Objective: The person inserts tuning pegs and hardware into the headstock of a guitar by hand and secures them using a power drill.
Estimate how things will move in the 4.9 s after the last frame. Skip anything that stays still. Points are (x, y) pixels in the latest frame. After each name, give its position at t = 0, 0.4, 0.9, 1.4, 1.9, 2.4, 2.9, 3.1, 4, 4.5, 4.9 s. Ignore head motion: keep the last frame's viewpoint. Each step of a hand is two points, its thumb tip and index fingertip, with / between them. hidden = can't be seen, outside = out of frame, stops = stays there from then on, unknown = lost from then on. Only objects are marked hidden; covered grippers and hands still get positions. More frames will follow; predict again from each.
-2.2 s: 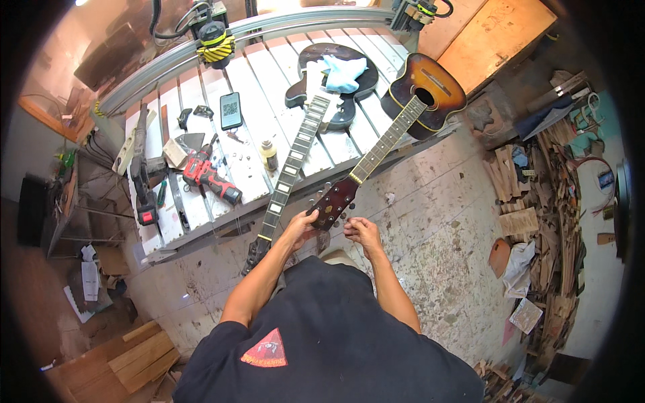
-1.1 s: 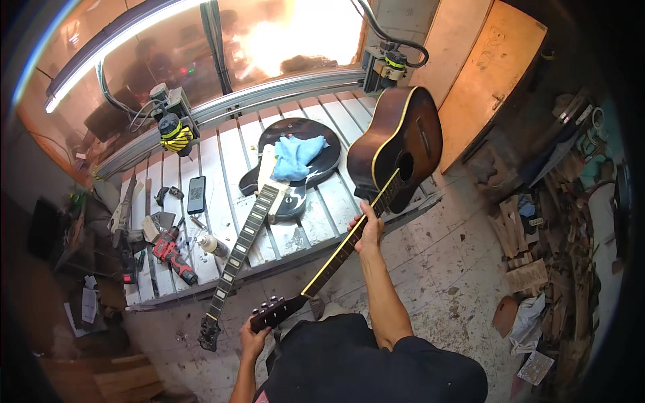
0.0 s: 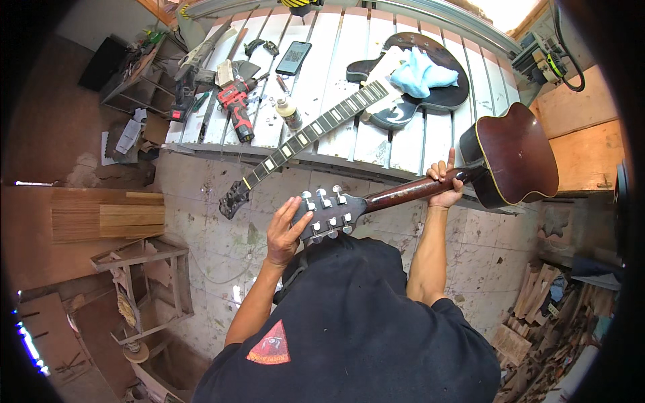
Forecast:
sunburst acoustic guitar: (474, 169) (469, 169) (460, 165) stops
left hand: (302, 224)/(312, 213) (298, 226)/(310, 213) (293, 223)/(305, 211) (288, 228)/(297, 218) (285, 220)/(286, 200) (305, 194)/(308, 203) (304, 193)/(305, 201) (303, 192)/(305, 200) (302, 189)/(304, 200) (315, 190)/(308, 195) (332, 189)/(322, 192)
right hand: (457, 182)/(451, 149) (451, 179)/(443, 148) (449, 167)/(423, 158) (423, 186)/(408, 185) (367, 199)/(354, 204) (354, 194)/(344, 205) stops

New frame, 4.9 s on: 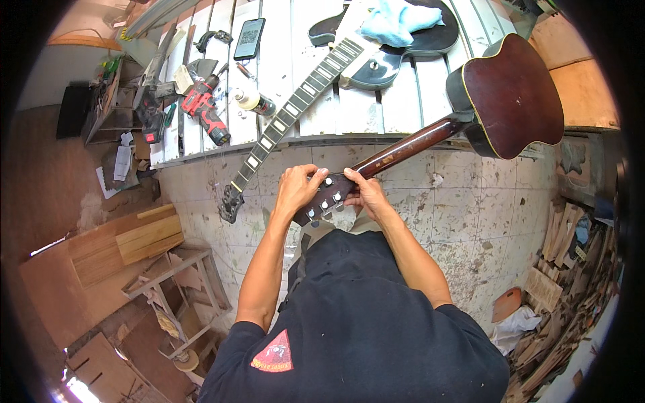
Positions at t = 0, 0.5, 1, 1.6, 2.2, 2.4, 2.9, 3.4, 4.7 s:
left hand: (327, 171)/(318, 175) (329, 165)/(320, 172) (323, 164)/(316, 171) (291, 217)/(305, 220) (319, 219)/(323, 226) (319, 219)/(323, 226) (326, 215)/(334, 215) (322, 211)/(339, 212) (335, 209)/(346, 206)

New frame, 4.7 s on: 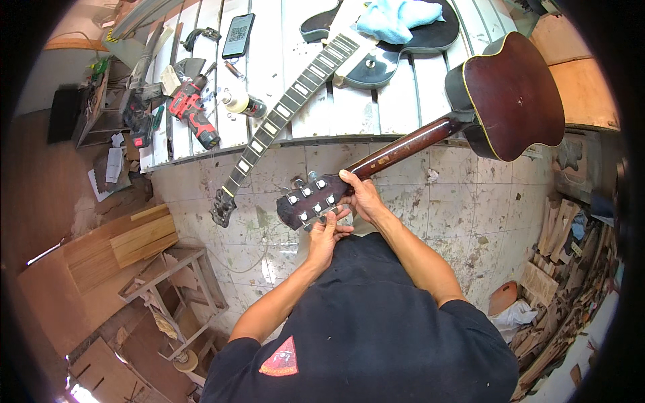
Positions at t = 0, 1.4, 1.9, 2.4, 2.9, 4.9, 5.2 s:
sunburst acoustic guitar: (461, 120) (461, 120) (460, 118) (465, 123) (482, 124) (492, 104) (492, 104)
left hand: (330, 212)/(341, 208) (328, 207)/(344, 205) (285, 224)/(291, 215) (274, 194)/(282, 195) (271, 193)/(285, 201) (234, 111)/(235, 107) (251, 104)/(252, 100)
right hand: (344, 172)/(338, 179) (343, 172)/(338, 181) (395, 145)/(379, 147) (401, 142)/(387, 137) (410, 149)/(399, 144) (434, 200)/(418, 194) (409, 254)/(397, 252)

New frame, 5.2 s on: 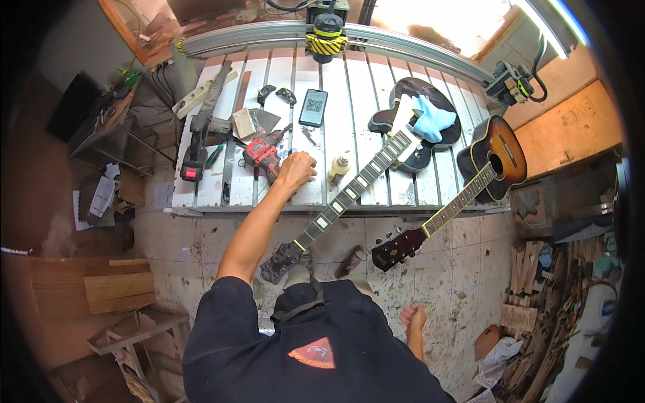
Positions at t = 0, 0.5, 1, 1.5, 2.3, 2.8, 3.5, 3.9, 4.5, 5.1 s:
small metal washer: hidden hidden hidden hidden (382, 273) (391, 256) (391, 259) hidden hidden hidden
small metal tuner bushing: hidden hidden hidden hidden hidden hidden (380, 271) (392, 261) stops
left hand: (312, 171)/(312, 168) (308, 167)/(310, 164) (309, 173)/(306, 170) (306, 171)/(301, 168) (380, 277)/(374, 275) (370, 257)/(370, 254) (378, 268)/(374, 262) (365, 246)/(360, 238) (374, 253)/(370, 243) (332, 202)/(330, 200)
right hand: (422, 302)/(409, 305) (386, 322)/(380, 327) (381, 318)/(379, 323) (373, 321)/(372, 327) (385, 277)/(380, 273) (391, 260)/(392, 256) (382, 277)/(384, 272) (389, 266)/(393, 263) (390, 264)/(395, 261) (401, 276)/(404, 279)

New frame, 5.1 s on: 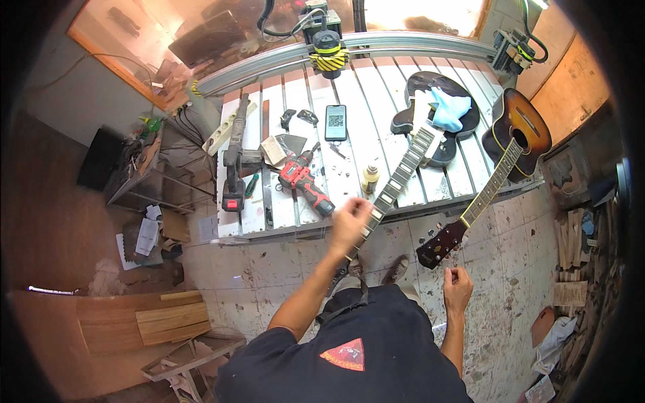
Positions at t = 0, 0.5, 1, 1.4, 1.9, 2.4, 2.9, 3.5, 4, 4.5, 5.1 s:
red and black cordless drill: (300, 179) (296, 177) (277, 223) (454, 271) (468, 319) (445, 310) (446, 292) (447, 283) (445, 281) (444, 279) (440, 282)
left hand: (368, 210)/(365, 208) (301, 171)/(282, 173) (268, 210)/(255, 206) (454, 299)/(435, 266) (412, 261)/(415, 255) (425, 264)/(431, 256) stops
right hand: (446, 269)/(450, 272) (426, 276)/(429, 279) (408, 298)/(418, 275) (432, 290)/(471, 258) (452, 336)/(456, 329) (432, 328)/(440, 331) (435, 315)/(446, 309) (435, 308)/(448, 299) (435, 306)/(452, 289) stops

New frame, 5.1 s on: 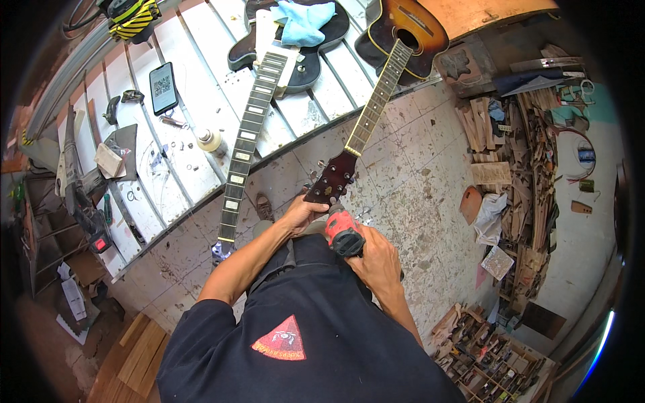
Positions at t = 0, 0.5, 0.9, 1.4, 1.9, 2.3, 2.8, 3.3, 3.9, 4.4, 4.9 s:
red and black cordless drill: (344, 233) (344, 231) (346, 232) (349, 226) (346, 234) (358, 234) (404, 244) (256, 257) (119, 225) (121, 207) (140, 194)
left hand: (327, 208)/(331, 196) (327, 207)/(331, 194) (327, 206)/(329, 195) (327, 206)/(330, 195) (325, 205)/(329, 194) (327, 205)/(329, 193) (310, 212)/(309, 197) (226, 253)/(274, 229) (101, 217)/(121, 207) (105, 186)/(120, 187) (152, 167)/(137, 172)
right hand: (346, 253)/(360, 230) (350, 251)/(360, 223) (352, 249)/(361, 225) (353, 243)/(362, 227) (358, 241)/(361, 225) (366, 249)/(371, 228) (391, 262)/(400, 248) (293, 275)/(275, 245) (287, 266)/(275, 249) (296, 257)/(288, 240) (304, 254)/(296, 236)

